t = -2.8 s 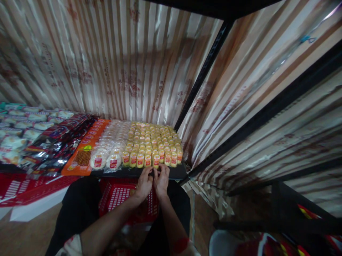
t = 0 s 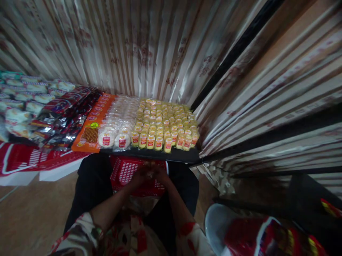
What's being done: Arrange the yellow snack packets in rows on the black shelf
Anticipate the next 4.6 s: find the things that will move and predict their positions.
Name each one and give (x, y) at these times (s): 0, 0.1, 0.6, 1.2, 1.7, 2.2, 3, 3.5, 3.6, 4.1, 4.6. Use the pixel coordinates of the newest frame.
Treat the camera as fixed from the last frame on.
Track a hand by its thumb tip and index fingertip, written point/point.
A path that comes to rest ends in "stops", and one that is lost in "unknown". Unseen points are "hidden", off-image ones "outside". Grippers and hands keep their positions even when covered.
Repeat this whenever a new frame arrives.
yellow snack packet with red label: (150, 171) (151, 171) (154, 173) (157, 178) (160, 177) (163, 173) (178, 162) (182, 152) (180, 149) (177, 144) (177, 144)
left hand: (150, 177)/(149, 172) (150, 177)/(150, 172) (152, 176)/(149, 173) (153, 172)/(151, 170) (157, 174)/(155, 170) (156, 174)/(157, 160) (172, 168)/(173, 163) (171, 162)/(176, 153) (169, 160)/(174, 151) (167, 159)/(170, 148) (166, 159)/(170, 149)
right hand: (154, 175)/(151, 167) (156, 174)/(151, 167) (158, 174)/(158, 169) (160, 186)/(161, 183) (161, 185)/(162, 180) (164, 181)/(168, 170) (176, 164)/(183, 157) (179, 153)/(186, 147) (179, 151)/(185, 145) (176, 147)/(181, 143) (177, 150)/(176, 148)

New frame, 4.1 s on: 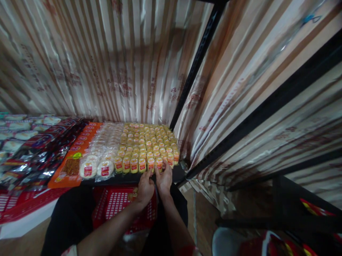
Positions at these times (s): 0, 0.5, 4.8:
left hand: (150, 181)/(153, 169) (149, 181)/(153, 170) (129, 202)/(130, 200)
right hand: (157, 166)/(162, 162) (159, 169)/(158, 168) (140, 202)/(136, 195)

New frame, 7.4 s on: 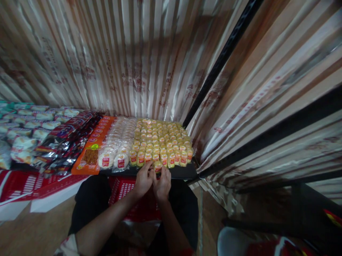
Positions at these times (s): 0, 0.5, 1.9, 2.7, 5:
left hand: (152, 170)/(154, 162) (153, 168)/(154, 161) (149, 170)/(152, 165) (151, 173)/(153, 170) unknown
right hand: (155, 171)/(160, 165) (156, 169)/(162, 162) (153, 167)/(160, 160) (155, 170)/(162, 162) (149, 186)/(152, 182)

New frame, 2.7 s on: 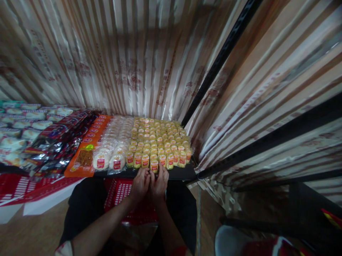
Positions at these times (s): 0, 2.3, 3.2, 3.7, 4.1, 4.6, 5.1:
yellow snack packet with red label: hidden hidden (146, 191) (146, 191) (148, 192) (157, 191) (171, 182)
right hand: (153, 171)/(159, 163) (147, 187)/(149, 183) (146, 196)/(146, 195) (147, 198)/(145, 193) (149, 201)/(148, 193) (155, 199)/(160, 190) (169, 192)/(173, 181)

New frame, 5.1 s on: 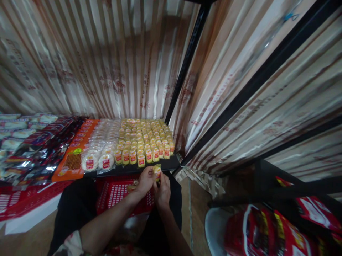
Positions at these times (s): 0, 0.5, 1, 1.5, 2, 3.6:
yellow snack packet with red label: (157, 171) (167, 162) (172, 157) (174, 155) (173, 152) (173, 152)
left hand: (158, 174)/(157, 170) (166, 166)/(165, 158) (170, 159)/(169, 156) (171, 157)/(170, 155) (172, 157)/(170, 155) (171, 160)/(169, 157)
right hand: (156, 180)/(159, 171) (167, 166)/(171, 159) (171, 161)/(178, 154) (173, 158)/(178, 153) (173, 154)/(174, 153) (172, 158)/(177, 153)

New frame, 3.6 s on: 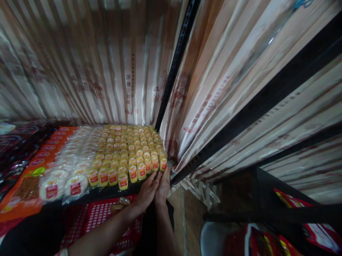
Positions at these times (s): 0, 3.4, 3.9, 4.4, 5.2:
yellow snack packet with red label: hidden hidden hidden (128, 207) (146, 198)

